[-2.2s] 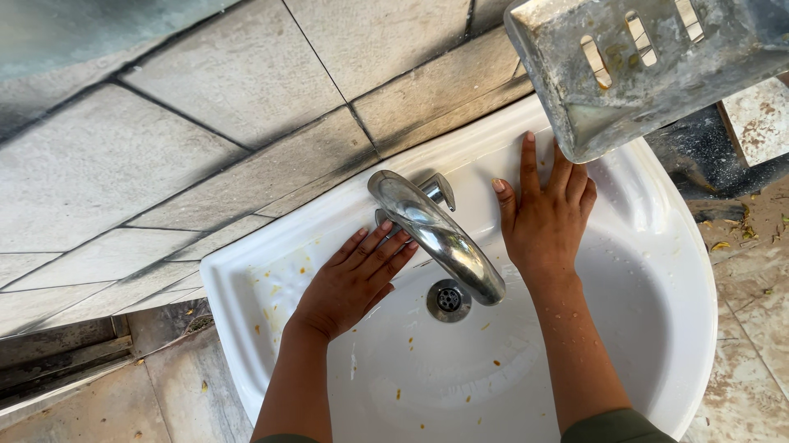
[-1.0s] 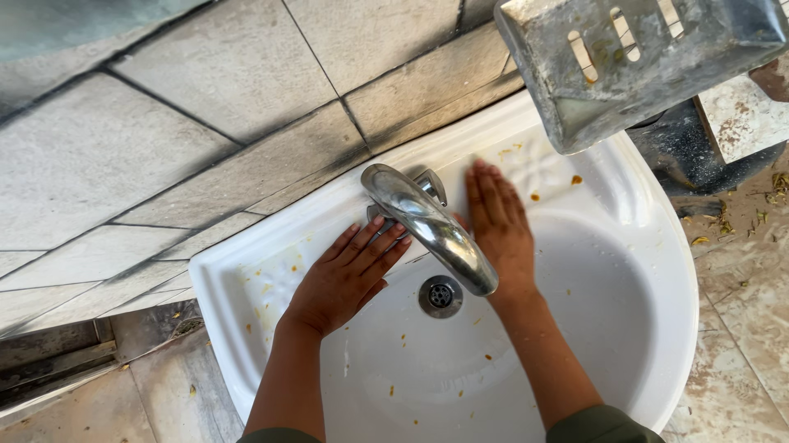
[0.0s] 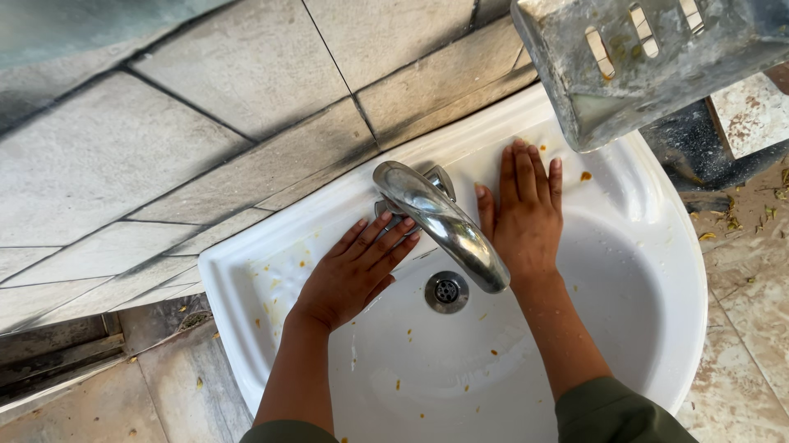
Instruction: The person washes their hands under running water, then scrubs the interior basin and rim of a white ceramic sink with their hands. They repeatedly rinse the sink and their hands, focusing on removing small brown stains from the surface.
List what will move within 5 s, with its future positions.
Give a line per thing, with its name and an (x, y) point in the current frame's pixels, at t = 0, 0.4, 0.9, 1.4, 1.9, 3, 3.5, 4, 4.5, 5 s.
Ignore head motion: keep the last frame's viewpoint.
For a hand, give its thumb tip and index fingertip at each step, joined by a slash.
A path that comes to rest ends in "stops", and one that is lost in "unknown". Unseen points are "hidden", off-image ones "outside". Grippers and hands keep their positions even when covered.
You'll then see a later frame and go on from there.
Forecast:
right hand: (484, 186)/(512, 148) (486, 179)/(523, 141) (468, 230)/(489, 181) (505, 198)/(536, 157) (497, 178)/(525, 144) (485, 235)/(502, 193) (569, 209)/(587, 168) (522, 223)/(543, 177) (518, 221)/(534, 184) (490, 243)/(499, 198)

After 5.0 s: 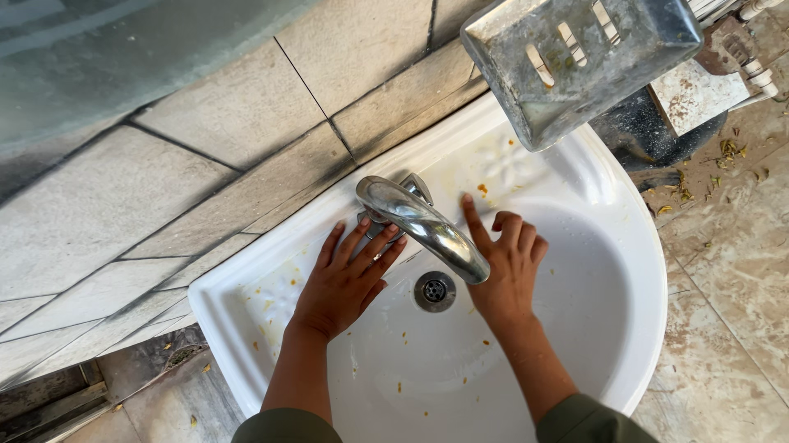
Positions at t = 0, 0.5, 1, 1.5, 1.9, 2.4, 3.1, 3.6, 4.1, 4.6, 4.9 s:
right hand: (470, 245)/(473, 201) (478, 217)/(484, 183) (469, 217)/(476, 181) (465, 218)/(471, 182) (468, 228)/(486, 187) (451, 198)/(479, 154) (461, 205)/(465, 162) (475, 176)/(507, 133) (468, 210)/(490, 165) (459, 192)/(484, 147) (458, 207)/(471, 161)

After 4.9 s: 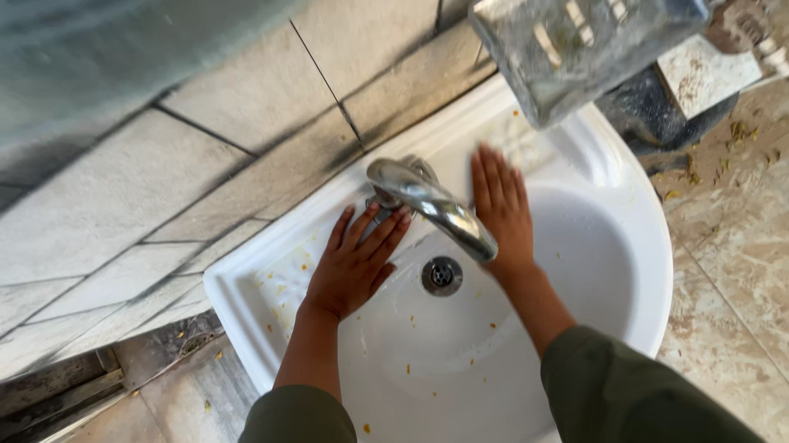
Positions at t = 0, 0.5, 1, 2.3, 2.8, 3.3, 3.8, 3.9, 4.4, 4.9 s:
chrome faucet handle: (419, 166) (419, 166) (422, 206) (428, 186) (428, 186) (428, 186) (428, 186) (428, 186) (427, 172) (416, 190)
left hand: (396, 270)/(407, 222) (398, 271)/(410, 222) (395, 279)/(402, 231) (524, 246)/(521, 272) (470, 243)/(510, 240) (492, 248)/(533, 251) (479, 201)/(474, 182) (452, 217)/(453, 206) (440, 166)/(455, 183) (363, 295)/(337, 262)
right hand: (470, 199)/(484, 152) (465, 245)/(473, 203) (426, 228)/(429, 239) (508, 281)/(500, 255) (511, 242)/(494, 251) (500, 245)/(493, 245) (552, 173)/(529, 161) (533, 208)/(519, 215) (491, 233)/(494, 233) (477, 179)/(499, 131)

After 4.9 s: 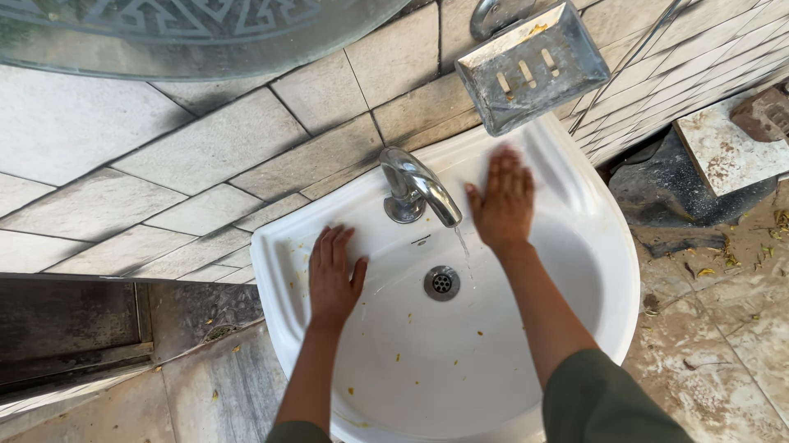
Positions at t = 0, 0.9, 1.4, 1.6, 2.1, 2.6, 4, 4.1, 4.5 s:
left hand: (366, 258)/(350, 227) (362, 276)/(347, 224) stops
right hand: (467, 186)/(488, 152) (477, 218)/(509, 185) (480, 197)/(508, 166) (455, 228)/(482, 192) (412, 207)/(425, 187) (415, 221)/(427, 190) (484, 178)/(479, 168) (445, 189)/(445, 174) (430, 210)/(434, 206)

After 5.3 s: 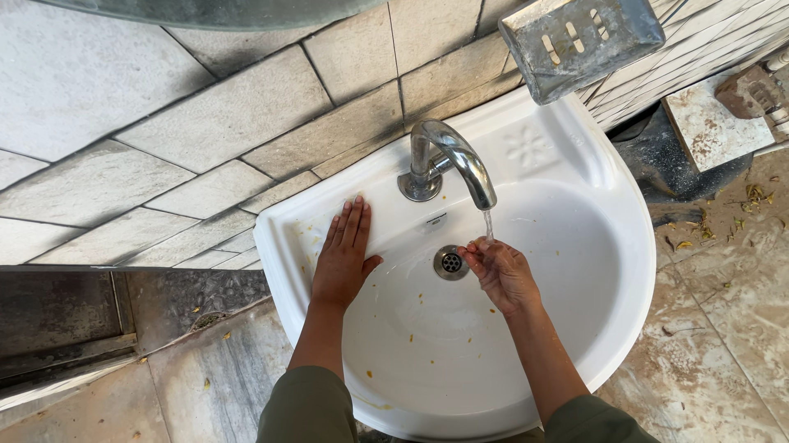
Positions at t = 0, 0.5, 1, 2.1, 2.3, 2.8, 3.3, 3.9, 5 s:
left hand: (384, 258)/(365, 204) (387, 259)/(367, 206) (386, 255)/(368, 202) (384, 261)/(366, 209) (386, 261)/(366, 209) (388, 261)/(371, 208) (501, 216)/(508, 241) (480, 238)/(494, 246) (503, 258)/(490, 256)
right hand: (483, 239)/(477, 247) (479, 238)/(474, 233) (481, 239)/(475, 233) (500, 241)/(499, 220) (498, 243)/(497, 220) (482, 244)/(477, 226) (497, 244)/(497, 239) (496, 252)/(495, 254) (499, 252)/(496, 262)

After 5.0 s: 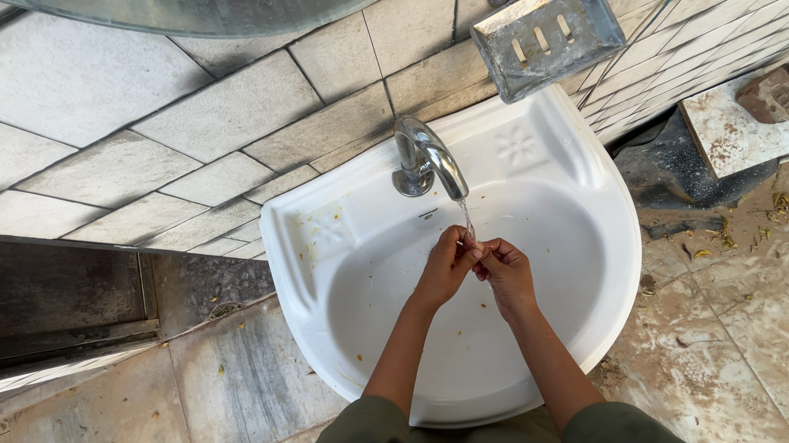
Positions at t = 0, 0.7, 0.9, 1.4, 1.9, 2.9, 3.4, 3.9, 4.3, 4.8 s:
left hand: (480, 247)/(468, 246) (480, 251)/(468, 252) (479, 249)/(465, 250) (480, 243)/(471, 249) (465, 238)/(478, 233) (444, 215)/(469, 213) (494, 183)/(494, 167) (446, 212)/(477, 222) (449, 210)/(486, 212) (510, 135)/(518, 122)
right hand: (478, 243)/(476, 252) (475, 245)/(478, 251) (475, 244)/(478, 250) (476, 242)/(476, 250) (484, 237)/(478, 235) (487, 220)/(463, 222) (481, 194)/(465, 202) (488, 221)/(484, 228) (494, 210)/(493, 229) (579, 147)/(561, 127)

